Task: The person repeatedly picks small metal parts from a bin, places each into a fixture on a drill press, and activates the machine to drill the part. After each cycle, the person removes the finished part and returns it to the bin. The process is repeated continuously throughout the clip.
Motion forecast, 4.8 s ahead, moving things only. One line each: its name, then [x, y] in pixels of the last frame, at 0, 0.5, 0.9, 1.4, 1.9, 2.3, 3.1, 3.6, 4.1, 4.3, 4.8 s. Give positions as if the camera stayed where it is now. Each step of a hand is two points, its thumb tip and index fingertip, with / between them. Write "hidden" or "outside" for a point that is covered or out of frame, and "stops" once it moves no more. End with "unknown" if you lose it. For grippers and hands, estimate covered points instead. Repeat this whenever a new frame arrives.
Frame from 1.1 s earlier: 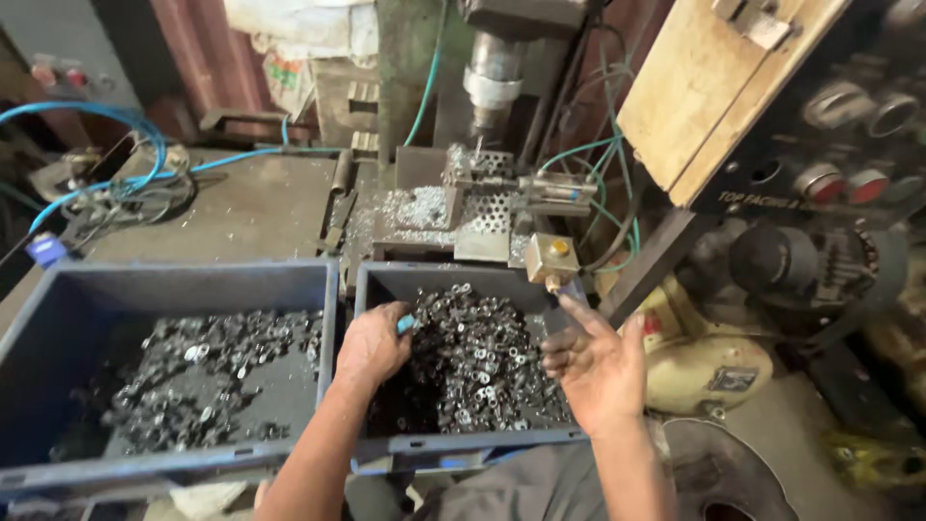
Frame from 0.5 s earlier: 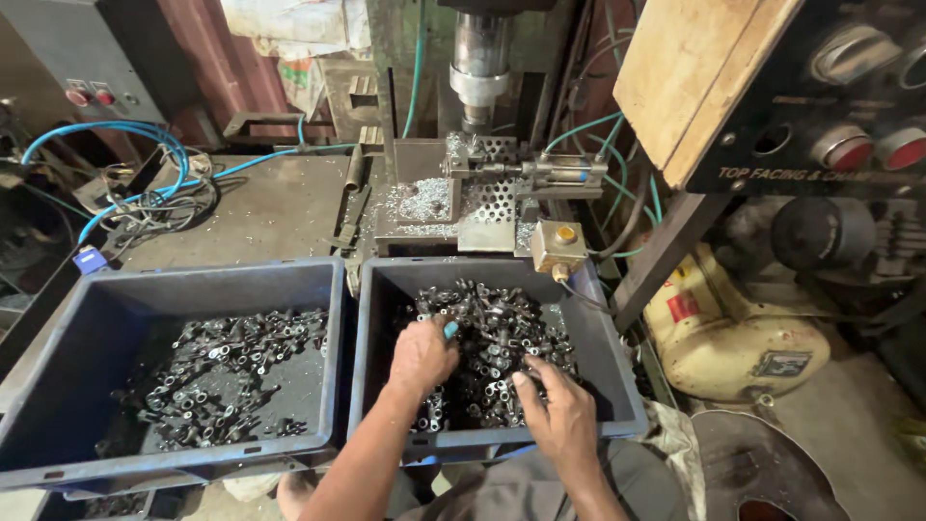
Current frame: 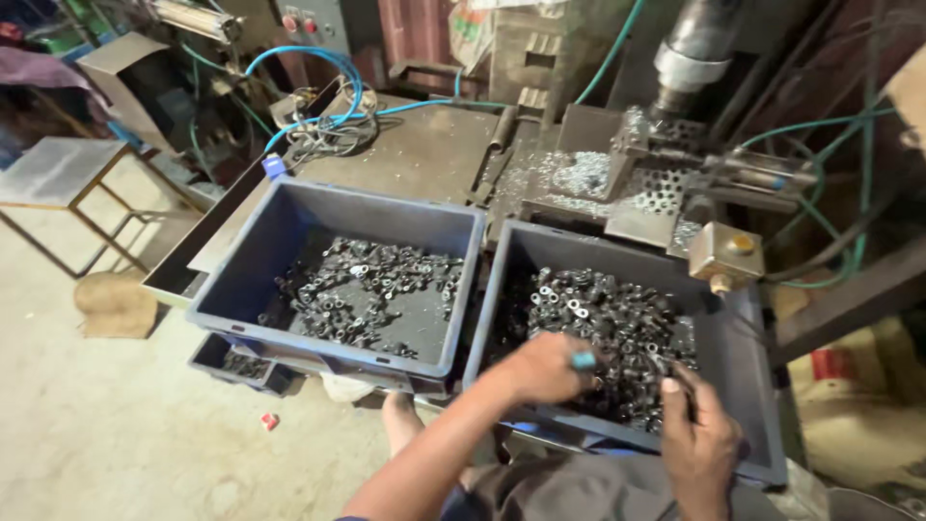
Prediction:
thin metal rod tool with blue handle: [583, 360] [526, 330] [481, 307] [425, 278] [622, 339] [617, 329] [591, 179] [649, 160] [595, 157] [547, 243] [545, 290]
small dark metal part with ring end: hidden hidden hidden [469, 297] [680, 387] [686, 372] [692, 379] [685, 378] [682, 375] [675, 381] [659, 244]
small dark metal part with ring end: [655, 149] [655, 149] [655, 149] [655, 149] [655, 149] [655, 149] [655, 149] [646, 180] [638, 208] [635, 218] hidden
left hand: [589, 383]/[601, 358] [378, 304]/[372, 301] [375, 325]/[371, 325] [466, 296]/[449, 288] [665, 393]/[642, 388] [642, 376]/[633, 343] [595, 181]/[597, 168] [626, 148]/[615, 153] [607, 171]/[607, 146] [544, 260]/[540, 246] [547, 296]/[552, 277]
right hand: [670, 381]/[679, 365] [663, 391]/[680, 366] [664, 399]/[701, 363] [640, 397]/[671, 364] [648, 406]/[663, 376] [652, 392]/[676, 371] [636, 390]/[659, 375] [638, 395]/[647, 392] [645, 392]/[654, 388] [646, 399]/[652, 394] [681, 250]/[677, 246]

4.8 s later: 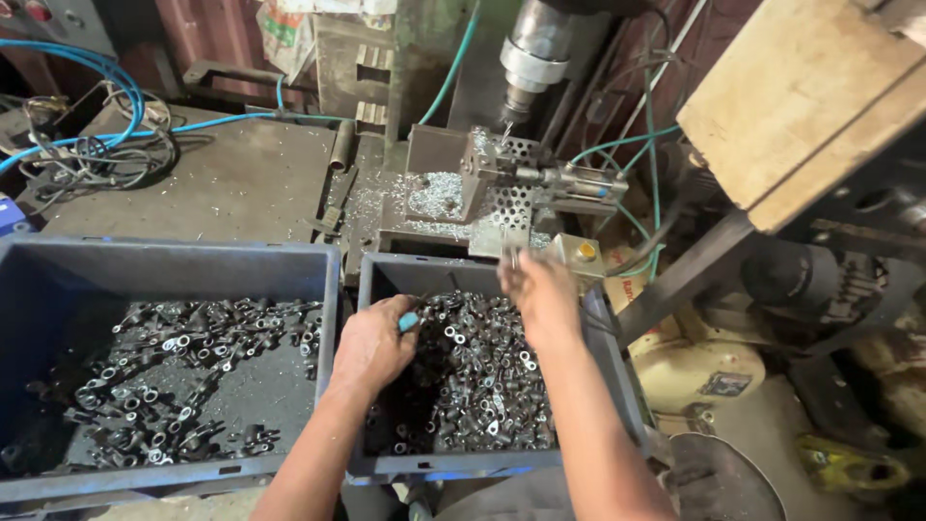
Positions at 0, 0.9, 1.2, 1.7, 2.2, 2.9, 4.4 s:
thin metal rod tool with blue handle: [409, 318] [406, 325] [409, 323] [408, 310] [234, 296] hidden [463, 343]
small dark metal part with ring end: [512, 262] [504, 165] stops
left hand: [413, 324]/[415, 304] [411, 327]/[410, 310] [412, 327]/[411, 310] [409, 319]/[408, 299] [256, 293]/[245, 271] [214, 387]/[205, 387] [498, 383]/[495, 377]
right hand: [527, 257]/[523, 254] [491, 202]/[504, 183] [565, 261]/[590, 229] [549, 361]/[612, 317] [511, 391]/[534, 355] [514, 398]/[529, 370] [507, 412]/[510, 377]

